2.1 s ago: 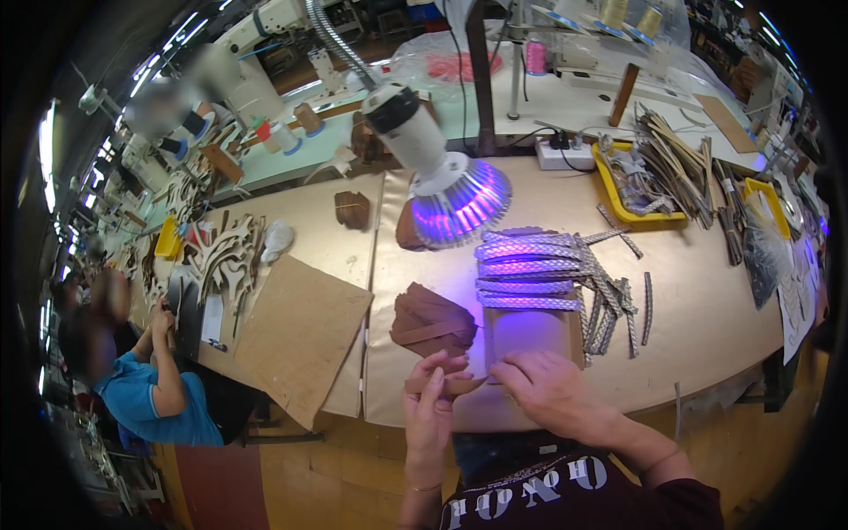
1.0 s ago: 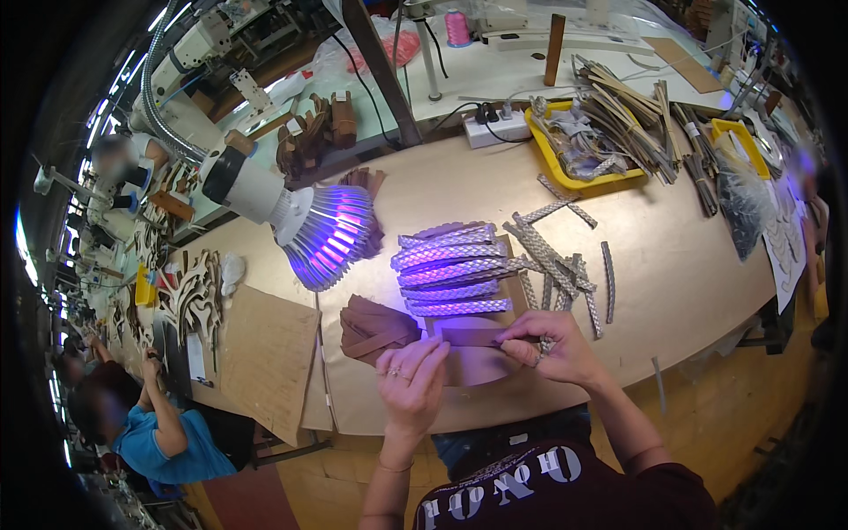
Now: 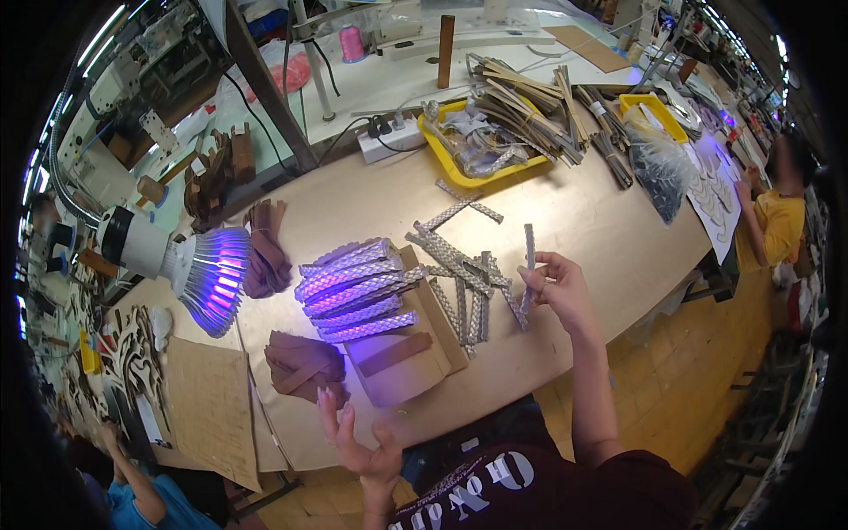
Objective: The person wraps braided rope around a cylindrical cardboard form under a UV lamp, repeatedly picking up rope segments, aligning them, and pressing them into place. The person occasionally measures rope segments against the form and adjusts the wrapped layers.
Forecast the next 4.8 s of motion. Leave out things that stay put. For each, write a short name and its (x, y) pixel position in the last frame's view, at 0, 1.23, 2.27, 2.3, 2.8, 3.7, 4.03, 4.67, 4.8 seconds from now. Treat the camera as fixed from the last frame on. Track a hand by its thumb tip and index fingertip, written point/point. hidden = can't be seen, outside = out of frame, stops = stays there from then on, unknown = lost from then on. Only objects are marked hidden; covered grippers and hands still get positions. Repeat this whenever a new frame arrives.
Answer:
silver braided strip: (529, 274) (348, 348) (358, 339) (360, 342) (396, 369) (388, 361) (388, 362) (393, 358) (396, 359)
left hand: (369, 421)/(344, 403) (365, 396)/(339, 372) (342, 350)/(317, 317) (347, 354)/(324, 322) (398, 370)/(384, 358) (382, 375)/(364, 349) (383, 376)/(364, 349) (406, 387)/(382, 369) (427, 393)/(398, 365)
right hand: (520, 274)/(529, 258) (352, 325)/(368, 286) (398, 324)/(400, 305) (399, 337)/(401, 319) (410, 356)/(431, 355) (405, 351)/(428, 351) stops

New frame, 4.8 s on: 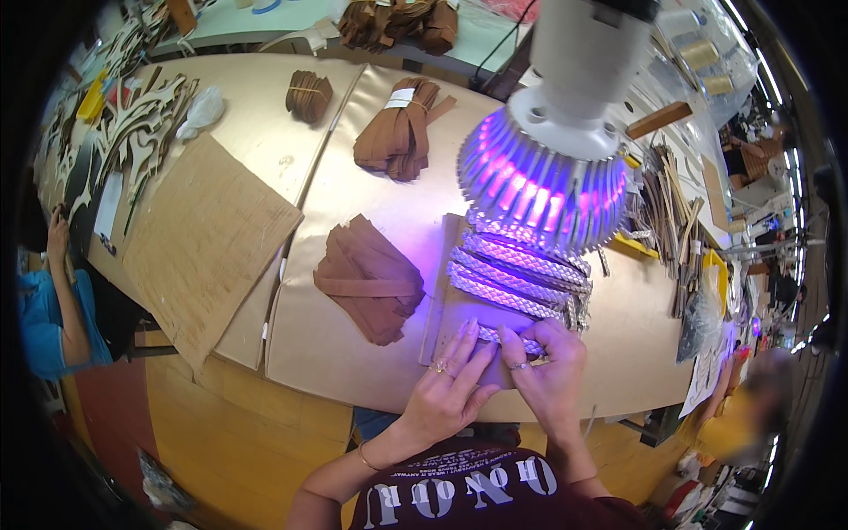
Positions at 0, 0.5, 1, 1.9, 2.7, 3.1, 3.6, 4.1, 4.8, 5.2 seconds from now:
silver braided strip: (504, 339) (505, 344) (490, 338) (471, 339) (486, 343) (482, 342) (489, 344) (482, 344) (522, 290) (517, 247)
left hand: (497, 383)/(492, 343) (502, 390)/(488, 346) (487, 390)/(474, 344) (490, 401)/(481, 353) (502, 391)/(488, 350) (503, 392)/(488, 350) (505, 391)/(488, 351) (505, 393)/(489, 351) (452, 398)/(437, 364) (436, 386)/(423, 356)
right hand: (503, 334)/(525, 343) (544, 361)/(555, 368) (531, 342)/(532, 357) (495, 341)/(498, 357) (524, 351)/(524, 354) (517, 345)/(514, 348) (529, 349)/(529, 352) (519, 347)/(518, 349) (579, 312)/(576, 312) (566, 275)/(562, 298)

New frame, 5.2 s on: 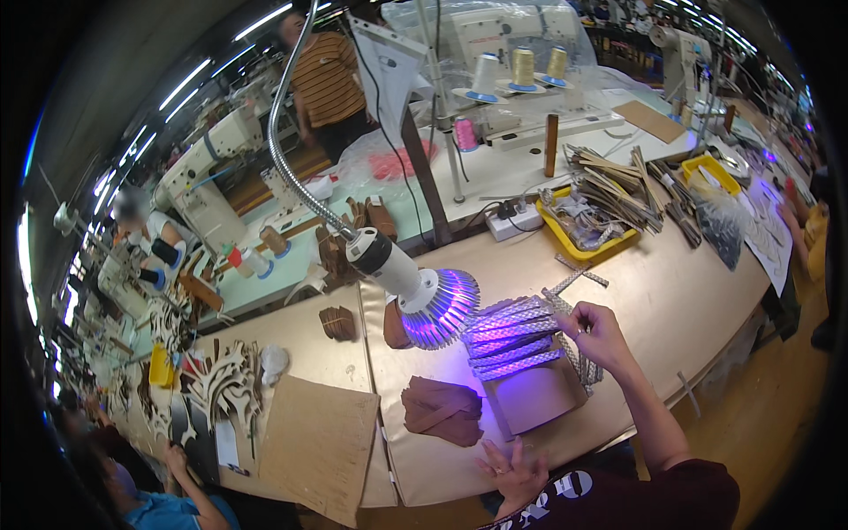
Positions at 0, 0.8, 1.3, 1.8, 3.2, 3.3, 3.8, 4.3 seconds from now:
stack of silver braided strips: (510, 339) (510, 339) (510, 339) (497, 343) (358, 255) (359, 253) (351, 246) hidden
left hand: (545, 454)/(517, 439) (553, 458)/(538, 441) (555, 455)/(522, 439) (497, 406)/(475, 390) (325, 252)/(342, 234) (321, 250)/(342, 233) (302, 264)/(327, 237) (337, 267)/(367, 262)
right hand: (561, 318)/(573, 333) (598, 380)/(608, 375) (566, 375)/(595, 344) (504, 325)/(504, 305) (515, 332)/(512, 305) (516, 331)/(513, 305) (521, 329)/(518, 304) (519, 327)/(522, 300)

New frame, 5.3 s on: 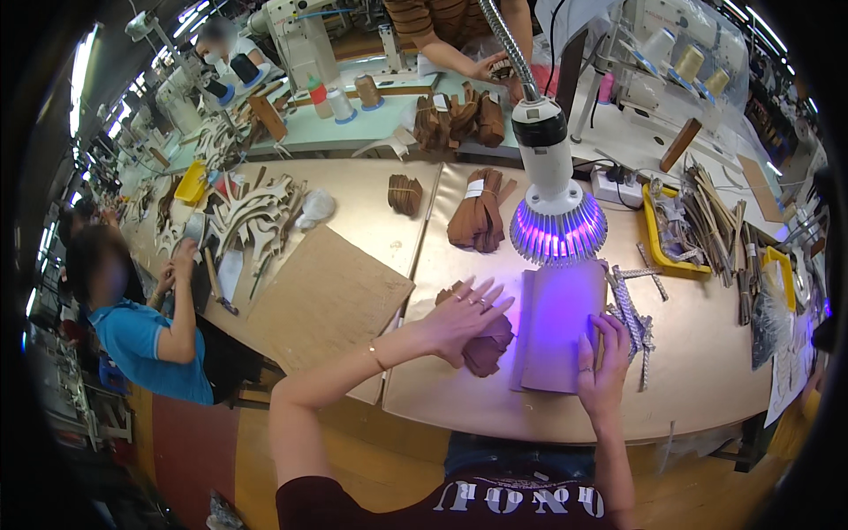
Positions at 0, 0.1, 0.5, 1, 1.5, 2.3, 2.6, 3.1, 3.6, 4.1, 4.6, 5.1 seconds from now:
pile of brown backing strips: (477, 331) (473, 330) (391, 226) (393, 171) (479, 322) (465, 317) stops
brown backing strip: hidden hidden hidden hidden hidden hidden hidden (474, 299) (553, 346) (569, 332) (571, 333) (567, 326)
silver braided strip: (636, 273) (636, 273) (636, 273) (636, 273) (636, 273) (636, 273) (636, 273) (636, 273) (636, 273) (636, 273) (628, 280) (610, 319)
left hand: (457, 362)/(510, 302) (459, 362)/(508, 307) (407, 225)/(409, 202) (398, 163)/(426, 138) (469, 349)/(492, 285) (514, 412)/(506, 383) (509, 410)/(504, 383) (467, 334)/(452, 299) (457, 328)/(441, 297) (568, 379)/(562, 330) (566, 382)/(561, 334) (560, 324)/(552, 283)
right hand: (586, 340)/(596, 320) (585, 340)/(596, 319) (585, 340)/(596, 319) (588, 340)/(597, 320) (582, 343)/(594, 322) (476, 320)/(475, 302) (483, 317)/(486, 303) (481, 313)/(480, 300) (555, 349)/(551, 343) (584, 333)/(583, 334) (629, 287)/(630, 278) (592, 348)/(609, 339)

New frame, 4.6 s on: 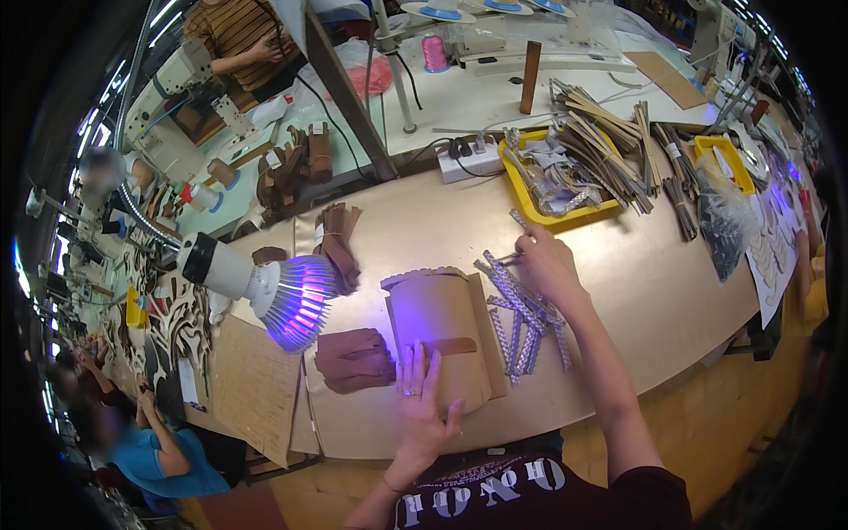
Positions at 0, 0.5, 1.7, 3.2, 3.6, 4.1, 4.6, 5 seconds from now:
silver braided strip: (517, 254) (443, 347) (415, 340) (435, 353) (435, 347) (434, 346) (443, 346) (448, 347)
left hand: (461, 396)/(435, 354) (402, 359)/(385, 320) (385, 325)/(378, 310) (434, 365)/(424, 350) (440, 370)/(432, 357) (442, 371)/(431, 357) (452, 379)/(436, 355) (448, 380)/(434, 355)
right hand: (525, 259)/(521, 248) (447, 374)/(456, 364) (446, 356)/(446, 338) (446, 351)/(446, 314) (452, 343)/(465, 339) (453, 344)/(462, 329) (442, 344)/(459, 319) (469, 343)/(493, 342)

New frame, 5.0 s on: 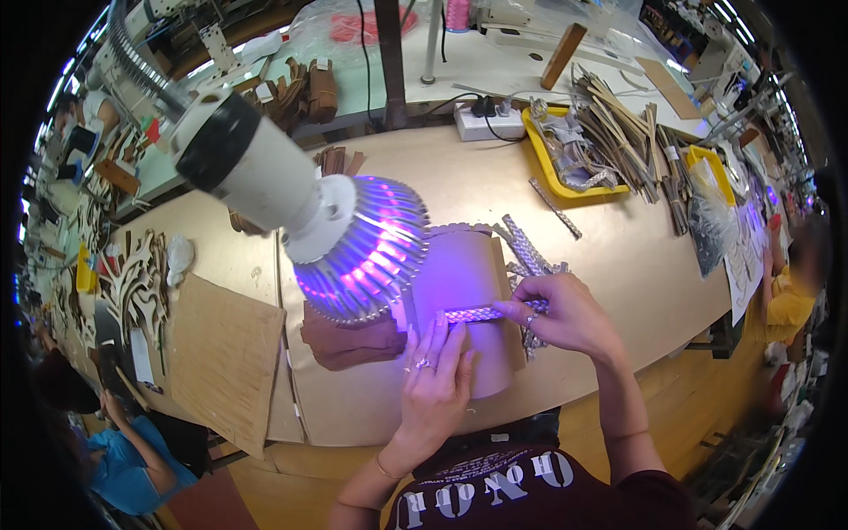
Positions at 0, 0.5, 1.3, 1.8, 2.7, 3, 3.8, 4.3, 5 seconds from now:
silver braided strip: (480, 314) (471, 313) (470, 314) (470, 316) (463, 319) (465, 297) (451, 249) stops
left hand: (471, 353)/(459, 324) (447, 359)/(446, 330) (462, 377)/(448, 332) (482, 372)/(459, 327) (484, 376)/(455, 331) (479, 356)/(451, 307) (380, 349)/(373, 333) (380, 344)/(376, 333) (385, 347)/(382, 336)
right hand: (499, 311)/(518, 311) (477, 312)/(484, 312) (491, 308)/(502, 311) (497, 302)/(513, 312) (483, 307)/(497, 314) (480, 278)/(486, 292) (529, 285)/(540, 294) (422, 395)/(420, 370) (419, 384)/(415, 356)

